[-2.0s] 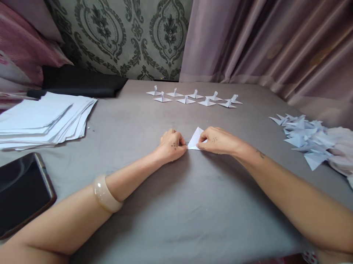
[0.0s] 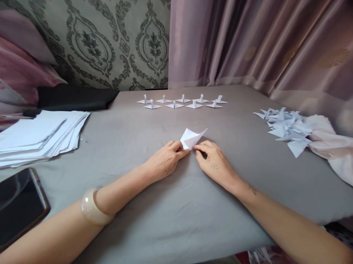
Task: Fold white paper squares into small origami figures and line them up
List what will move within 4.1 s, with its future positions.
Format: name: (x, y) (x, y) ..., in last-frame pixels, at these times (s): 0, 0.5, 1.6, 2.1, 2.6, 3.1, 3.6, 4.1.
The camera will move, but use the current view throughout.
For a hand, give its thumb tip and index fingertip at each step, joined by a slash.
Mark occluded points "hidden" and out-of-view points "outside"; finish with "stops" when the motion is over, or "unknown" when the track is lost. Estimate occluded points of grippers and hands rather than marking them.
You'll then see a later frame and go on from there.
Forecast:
partly folded white paper: (191, 139) (188, 138) (187, 139) (186, 139) (186, 139) (188, 139) (182, 141) (179, 143)
left hand: (180, 155)/(192, 151) (180, 157)/(191, 150) (177, 152)/(180, 153) (174, 154)/(177, 156) (170, 151)/(177, 149) (174, 152)/(184, 149) (174, 151)/(180, 150) (179, 155)/(185, 153)
right hand: (199, 151)/(191, 149) (200, 155)/(187, 149) (193, 155)/(182, 151) (185, 159)/(182, 152) (197, 155)/(191, 155) (191, 149)/(194, 142) (192, 144)/(188, 142) (198, 151)/(191, 152)

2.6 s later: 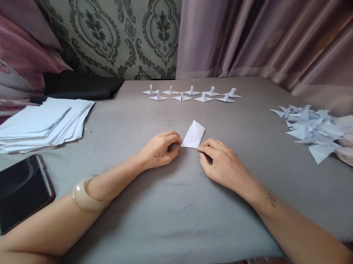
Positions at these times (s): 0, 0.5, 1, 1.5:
partly folded white paper: (193, 136) (195, 135) (189, 137) (185, 139)
left hand: (175, 148)/(182, 146) (179, 148)/(190, 146) (180, 148)/(186, 147) (185, 152)/(191, 150)
right hand: (205, 153)/(198, 153) (198, 146)/(202, 139) (199, 141)/(195, 138) (206, 149)/(197, 150)

